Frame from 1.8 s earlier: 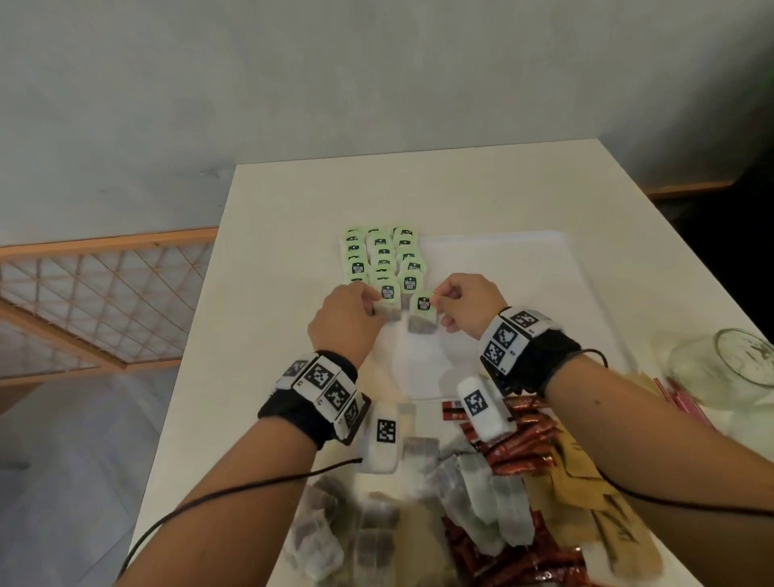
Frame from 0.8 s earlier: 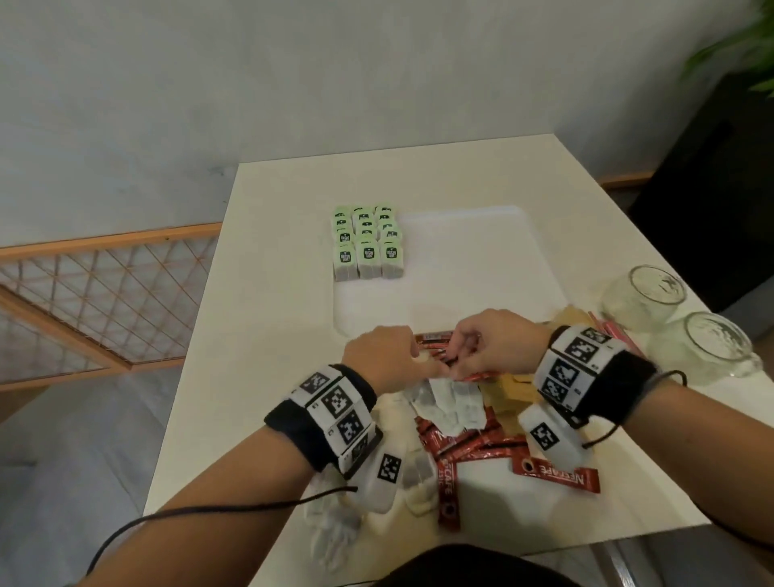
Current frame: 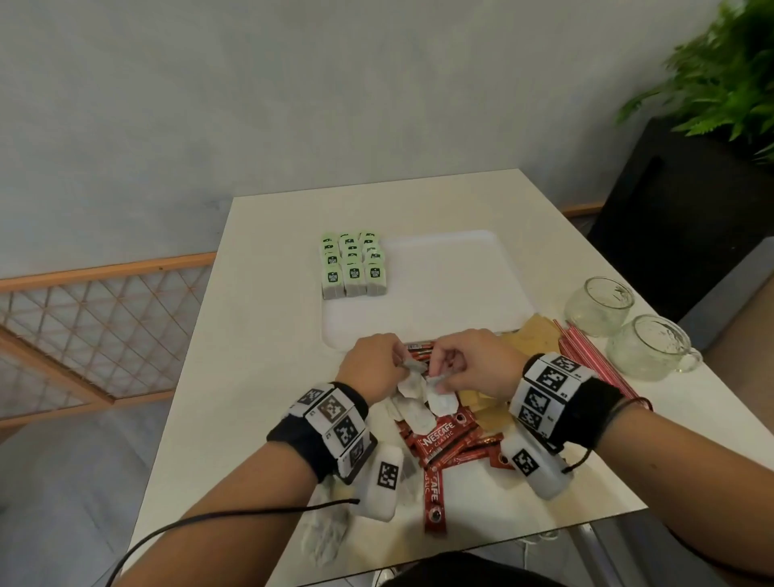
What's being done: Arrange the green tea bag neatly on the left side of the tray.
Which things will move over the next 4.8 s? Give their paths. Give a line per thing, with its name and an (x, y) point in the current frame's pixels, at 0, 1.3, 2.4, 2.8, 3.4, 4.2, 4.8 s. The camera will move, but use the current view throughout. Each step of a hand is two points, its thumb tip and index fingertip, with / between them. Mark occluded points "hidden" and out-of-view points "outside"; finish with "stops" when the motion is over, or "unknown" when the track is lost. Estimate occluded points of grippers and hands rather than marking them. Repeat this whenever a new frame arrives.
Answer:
green-tagged tea bag: (440, 395) (441, 347) (400, 320) (382, 294) (335, 293) (331, 284) (331, 284)
green-tagged tea bag: hidden (427, 359) hidden hidden (300, 293) (369, 299) (379, 294)
left hand: (403, 369)/(406, 361) (406, 347)/(393, 350) (396, 308)/(406, 310) (377, 291)/(381, 293) (301, 291)/(301, 294) (362, 303)/(357, 300) (375, 287)/(380, 296)
right hand: (436, 391)/(435, 377) (437, 342)/(441, 332) (402, 312)/(404, 305) (386, 283)/(387, 273) (341, 283)/(343, 284) (369, 288)/(371, 287) (382, 287)/(387, 292)

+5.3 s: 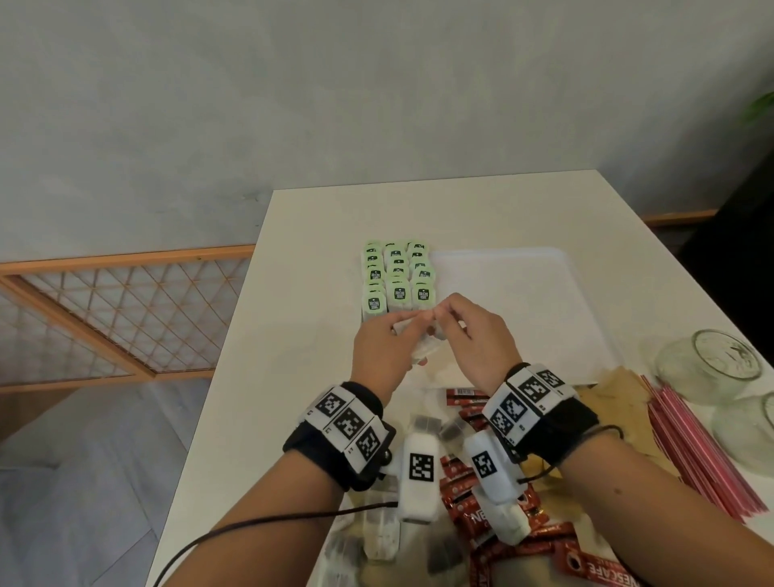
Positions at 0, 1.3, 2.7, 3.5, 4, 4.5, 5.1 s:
green-tagged tea bag: (429, 335) (392, 306) (395, 294) (395, 294) hidden hidden hidden
green-tagged tea bag: hidden (379, 329) (426, 309) (422, 305) (420, 302) (422, 309) (423, 312)
green-tagged tea bag: hidden hidden (381, 342) (411, 318) (397, 311) stops
green-tagged tea bag: hidden hidden hidden hidden (373, 334) (374, 316) (374, 312)
left hand: (425, 309)/(428, 313) (376, 330)/(377, 314) (371, 333)/(376, 318) (398, 303)/(399, 305) (371, 324)/(368, 326) (375, 307)/(366, 298) (382, 350)/(379, 333)
right hand: (440, 308)/(436, 323) (413, 321)/(395, 304) (434, 297)/(438, 302) (412, 311)/(422, 315) (410, 321)/(412, 315) (434, 309)/(438, 311) (434, 331)/(448, 329)

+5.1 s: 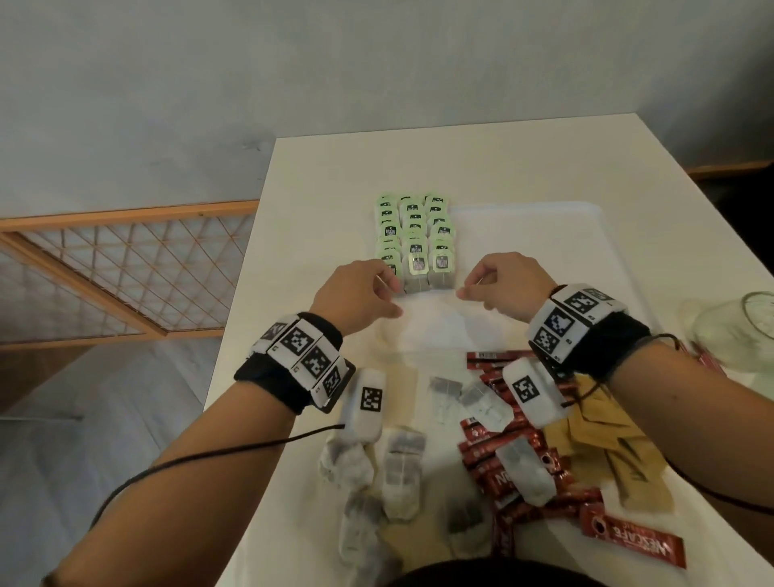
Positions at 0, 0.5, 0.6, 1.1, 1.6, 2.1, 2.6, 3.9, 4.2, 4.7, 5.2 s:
green-tagged tea bag: (444, 397) (444, 397) (444, 397) (444, 397) (444, 397) (444, 397) hidden (503, 372) (500, 352) (455, 327) (446, 287)
green-tagged tea bag: (405, 443) (410, 431) (411, 426) (425, 408) (442, 413) (503, 418) (510, 424) hidden hidden hidden hidden
left hand: (400, 309)/(396, 292) (421, 463)/(417, 419) (422, 448)/(410, 420) (445, 466)/(429, 403) (468, 439)/(433, 428) (387, 578)/(397, 513) (495, 413)/(483, 408) (500, 390)/(499, 377) (484, 350)/(481, 343) (452, 322)/(458, 316) (392, 289)/(397, 285)
right hand: (456, 290)/(470, 288) (474, 391)/(480, 378) (477, 397)/(483, 384) (485, 425)/(488, 404) (457, 453)/(454, 421) (533, 436)/(533, 427) (512, 436)/(519, 436) (514, 345)/(504, 343) (516, 336)/(518, 328) (469, 301)/(462, 304) (439, 263)/(443, 271)

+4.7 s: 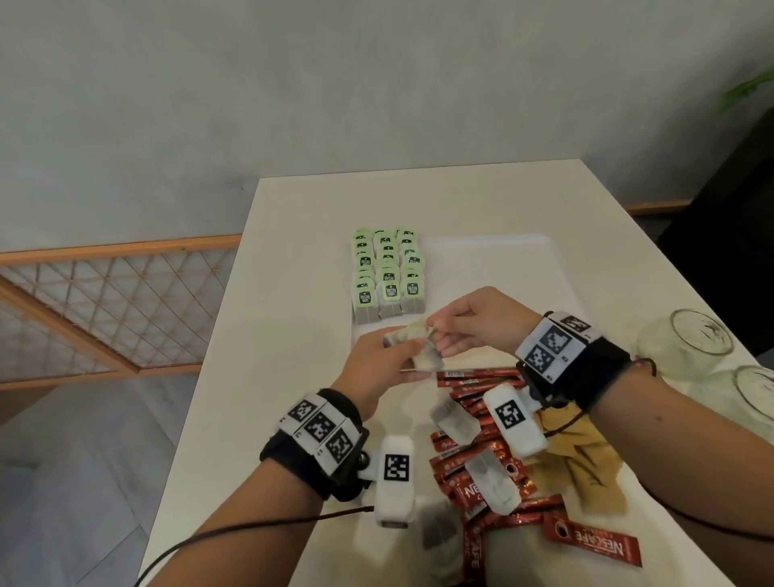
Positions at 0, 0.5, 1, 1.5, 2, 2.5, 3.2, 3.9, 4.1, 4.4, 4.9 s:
green-tagged tea bag: (424, 349) (417, 314) (412, 295) stops
green-tagged tea bag: hidden (370, 319) (386, 318) (420, 333) (435, 338) (415, 320) (408, 326) (391, 303) stops
green-tagged tea bag: hidden hidden hidden (381, 327) (396, 327) (387, 317) (341, 319) (369, 315) (390, 320) (418, 307) (410, 322)
left hand: (421, 343)/(427, 339) (367, 316)/(371, 311) (380, 319)/(384, 309) (408, 323)/(409, 313) (419, 320)/(426, 318) (410, 313)/(419, 309) (343, 303)/(353, 308) (376, 318)/(376, 319) (402, 329)/(397, 321) (379, 324)/(376, 320) (404, 314)/(407, 322)
right hand: (436, 324)/(430, 327) (409, 291)/(414, 298) (398, 280)/(403, 282) (416, 317)/(427, 321) (421, 313)/(439, 324) (430, 311)/(414, 295) (410, 309)/(416, 311) (390, 280)/(396, 289) (396, 303)/(400, 306) (422, 295)/(436, 306) (421, 293)/(421, 307)

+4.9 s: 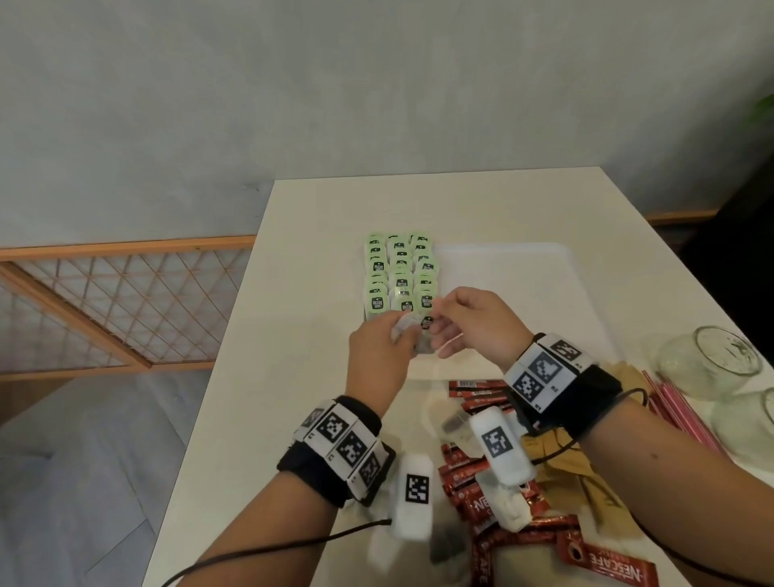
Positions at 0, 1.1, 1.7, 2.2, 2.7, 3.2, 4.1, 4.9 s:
green-tagged tea bag: (423, 330) (379, 319) stops
green-tagged tea bag: hidden (349, 320) (413, 315) (428, 343) (431, 329) (428, 320) stops
green-tagged tea bag: (503, 500) (503, 500) (503, 500) (503, 500) (503, 500) (503, 500) (502, 467) (497, 504)
green-tagged tea bag: (446, 542) (446, 542) (446, 542) (446, 542) (446, 542) (446, 542) (446, 542) (444, 517)
left hand: (417, 322)/(420, 329) (342, 311)/(341, 302) (414, 314)/(410, 311) (421, 336)/(422, 341) (384, 323)/(388, 320) (422, 363)/(424, 349) (457, 422)/(448, 410) (445, 532)/(434, 503)
right hand: (435, 301)/(435, 316) (383, 297)/(386, 298) (415, 305)/(422, 313) (432, 334)/(436, 333) (433, 317)/(438, 316) (446, 355)/(449, 342) (498, 477)/(509, 473) (497, 512)/(495, 487)

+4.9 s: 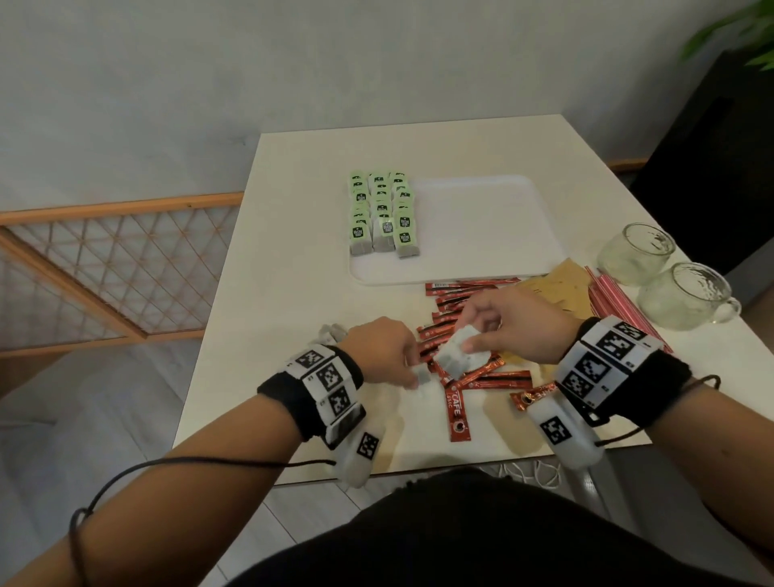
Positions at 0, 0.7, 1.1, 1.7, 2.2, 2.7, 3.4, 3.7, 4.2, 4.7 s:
green-tagged tea bag: (461, 352) (451, 341) (458, 318) (421, 291) hidden hidden hidden hidden hidden hidden
green-tagged tea bag: (421, 375) (426, 343) (432, 320) hidden hidden hidden hidden hidden hidden hidden
left hand: (421, 382)/(412, 366) (376, 378)/(388, 343) (409, 310)/(396, 321) (434, 270)/(447, 286) (439, 251)/(432, 263) (368, 238)/(377, 246) (356, 240)/(371, 243) (387, 249)/(394, 247) (409, 259)/(406, 266) (376, 252)/(375, 269)
right hand: (459, 351)/(457, 333) (444, 334)/(452, 325) (450, 311)/(454, 296) (448, 229)/(448, 241) (436, 235)/(432, 243) (403, 247)/(407, 252) (394, 222)/(398, 222) (391, 231)/(393, 234) (414, 248)/(421, 252) (386, 244)/(388, 248)

